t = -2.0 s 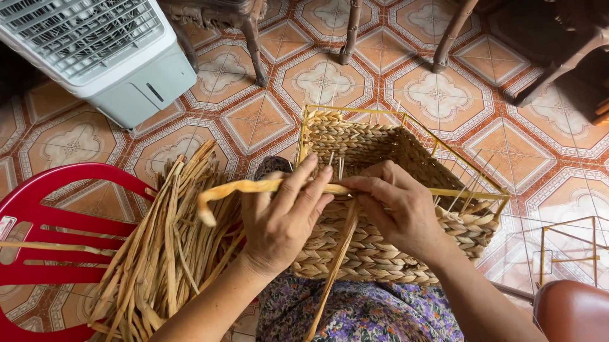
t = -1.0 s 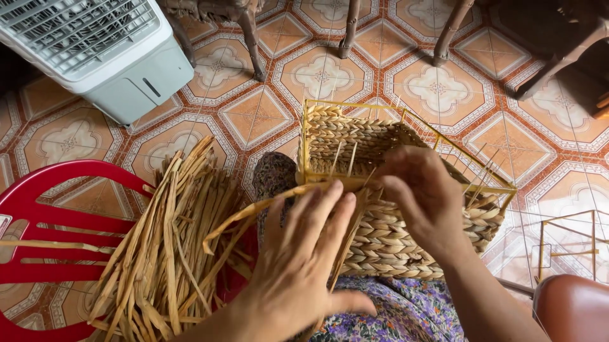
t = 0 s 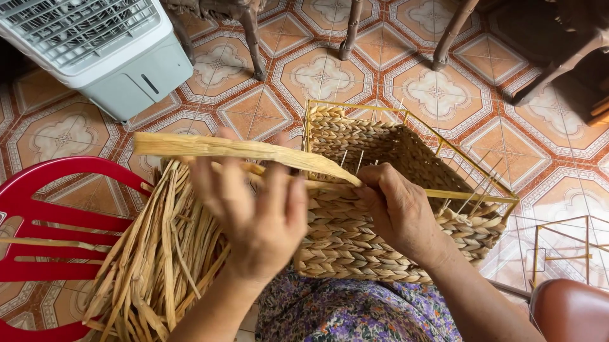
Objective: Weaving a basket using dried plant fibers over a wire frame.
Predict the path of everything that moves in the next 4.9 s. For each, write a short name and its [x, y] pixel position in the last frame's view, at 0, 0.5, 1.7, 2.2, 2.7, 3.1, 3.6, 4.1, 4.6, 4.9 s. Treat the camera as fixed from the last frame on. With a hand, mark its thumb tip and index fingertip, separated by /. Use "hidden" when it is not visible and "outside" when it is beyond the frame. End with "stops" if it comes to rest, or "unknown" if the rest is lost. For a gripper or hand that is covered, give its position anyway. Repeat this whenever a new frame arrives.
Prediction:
woven basket on yellow wire frame: [397, 197] [396, 199] [390, 194] [389, 190] [385, 193] [387, 192] [393, 193] [390, 190] stops
dried fiber strand with curled tip: [285, 179] [259, 260] [338, 201] [292, 216] [307, 179] [314, 177] [324, 175] [263, 205] [276, 179] [319, 179]
left hand: [310, 169]/[293, 149] [346, 188]/[349, 177] [317, 223]/[322, 188] [296, 232]/[299, 221] [322, 207]/[307, 184] [362, 184]/[349, 181] [328, 195]/[326, 177] [331, 205]/[322, 180] [285, 188]/[282, 167] [303, 196]/[312, 180]
right hand: [362, 189]/[363, 178] [362, 192]/[361, 178] [356, 184]/[363, 163] [349, 209]/[345, 183] [350, 192]/[350, 179] [371, 184]/[369, 179] [351, 182]/[354, 175] [338, 179]/[335, 171] [350, 170]/[352, 167] [373, 179]/[363, 180]

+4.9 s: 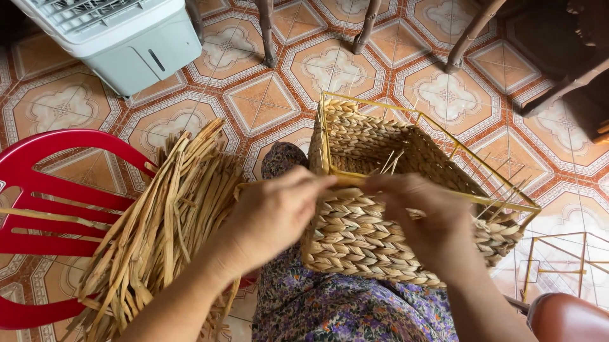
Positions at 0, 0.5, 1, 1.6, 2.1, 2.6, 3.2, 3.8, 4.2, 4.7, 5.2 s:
woven basket on yellow wire frame: [411, 195] [414, 195] [412, 194] [404, 196] [423, 199] stops
dried fiber strand with curled tip: [338, 178] [285, 176] [310, 207] hidden hidden hidden hidden [346, 225] stops
left hand: [320, 193]/[332, 178] [329, 214]/[316, 208] [320, 185]/[318, 166] [351, 187]/[344, 176] [346, 196]/[339, 182] [338, 191]/[333, 179] [338, 192]/[332, 183] [330, 188]/[333, 176] [330, 184]/[334, 175] [331, 183]/[331, 174] [133, 174]/[136, 193]
right hand: [397, 183]/[386, 183] [342, 177]/[349, 164] [362, 191]/[351, 172] [398, 101]/[390, 99] [352, 180]/[345, 179] [360, 166]/[352, 167] [365, 172]/[353, 160] [375, 168]/[362, 158] [402, 144]/[404, 145] [350, 182]/[340, 174] [359, 174]/[355, 168]

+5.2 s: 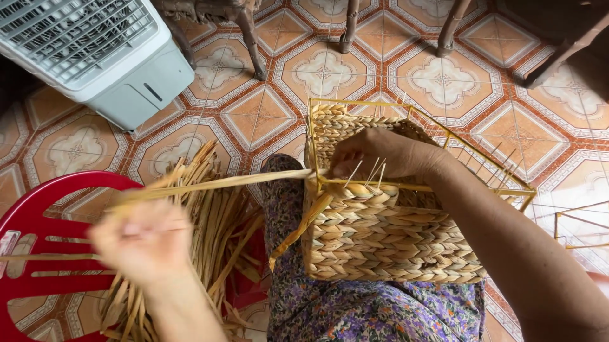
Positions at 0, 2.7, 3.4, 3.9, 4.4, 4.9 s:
woven basket on yellow wire frame: [402, 195] [402, 192] [389, 194] [388, 193] [400, 187] [400, 189]
large black-handled scissors: hidden hidden [406, 191] [390, 184] [411, 239] [345, 247]
left hand: [119, 212]/[123, 229] [310, 178]/[308, 158] [372, 168]/[364, 163] [366, 158]/[356, 154] [317, 166]/[312, 139] [343, 192]/[332, 183]

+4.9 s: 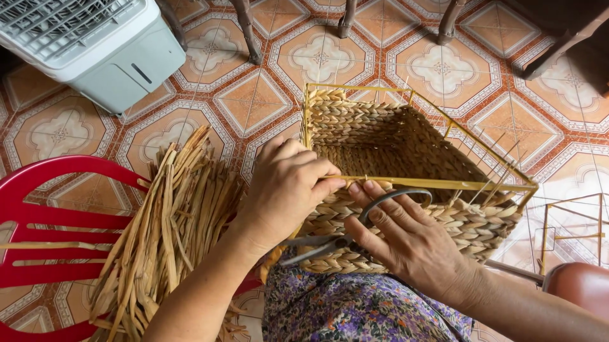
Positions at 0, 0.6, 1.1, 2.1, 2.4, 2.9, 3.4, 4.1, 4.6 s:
woven basket on yellow wire frame: [404, 185] [407, 189] [406, 187] [406, 182] [409, 177] [374, 180] [380, 166] [365, 165] [370, 164]
large black-handled scissors: [347, 242] [356, 250] hidden hidden hidden hidden outside stops
dried fiber strand with curled tip: [271, 258] [271, 258] [271, 258] [269, 218] [277, 209] [455, 251] [459, 234] stops
left hand: [346, 186]/[334, 177] [339, 187]/[337, 173] [366, 177]/[358, 177] [318, 158]/[315, 154] [298, 147]/[305, 143] [242, 141]/[242, 134] [266, 165]/[263, 163] [471, 179]/[474, 170] [503, 175]/[506, 168]
right hand: [374, 241]/[352, 216] [379, 259]/[367, 221] [540, 261]/[572, 243] [323, 168]/[333, 148] [357, 138]/[364, 142] [544, 150]/[548, 154] [523, 162]/[519, 153] [494, 163]/[495, 160] [497, 168]/[493, 165]

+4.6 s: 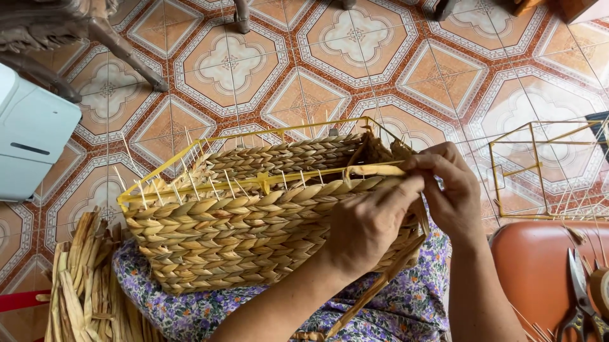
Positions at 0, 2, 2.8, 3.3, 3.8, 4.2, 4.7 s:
woven basket on yellow wire frame: [276, 214] [328, 195] [281, 220] [279, 218] [278, 220] stops
dried fiber strand with curled tip: [381, 282] [386, 282] [383, 285] [388, 281] [380, 279] [356, 205] [363, 240]
long dried fiber strand: hidden outside [263, 250] [266, 246] [282, 263] [339, 204] [310, 262]
left hand: [414, 193]/[415, 183] outside [402, 226]/[407, 201] [403, 184]/[398, 167] [422, 218]/[390, 185] [369, 200]/[352, 201] [358, 178]/[371, 165]
right hand: [416, 170]/[411, 167] [420, 161]/[416, 154] [436, 179]/[428, 166] [419, 191]/[425, 187] [395, 157]/[395, 153] [420, 165]/[415, 156] [394, 169]/[395, 158]

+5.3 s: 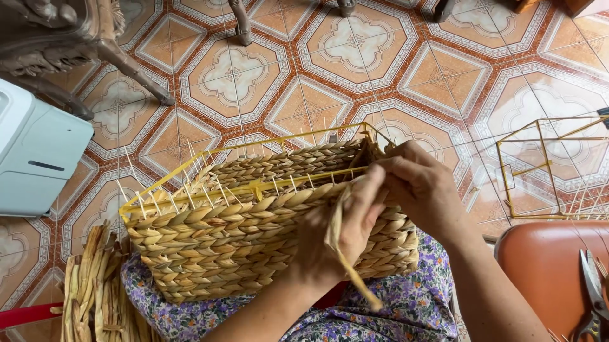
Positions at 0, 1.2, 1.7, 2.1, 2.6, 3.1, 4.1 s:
dried fiber strand with curled tip: [338, 242] [247, 178] [252, 180] stops
long dried fiber strand: hidden [328, 260] [318, 212] [311, 172] [294, 192] [283, 212] [334, 203]
left hand: [377, 203]/[365, 178] [292, 207]/[284, 189] [348, 194]/[347, 180] [305, 200]/[295, 179] [362, 211]/[346, 178] [368, 199]/[365, 191] [330, 212]/[313, 202]
right hand: [377, 181]/[373, 170] [390, 173]/[386, 159] [394, 171]/[388, 163] [371, 183]/[372, 169] [378, 170]/[381, 155] [370, 173]/[370, 164] [368, 176]/[367, 173]

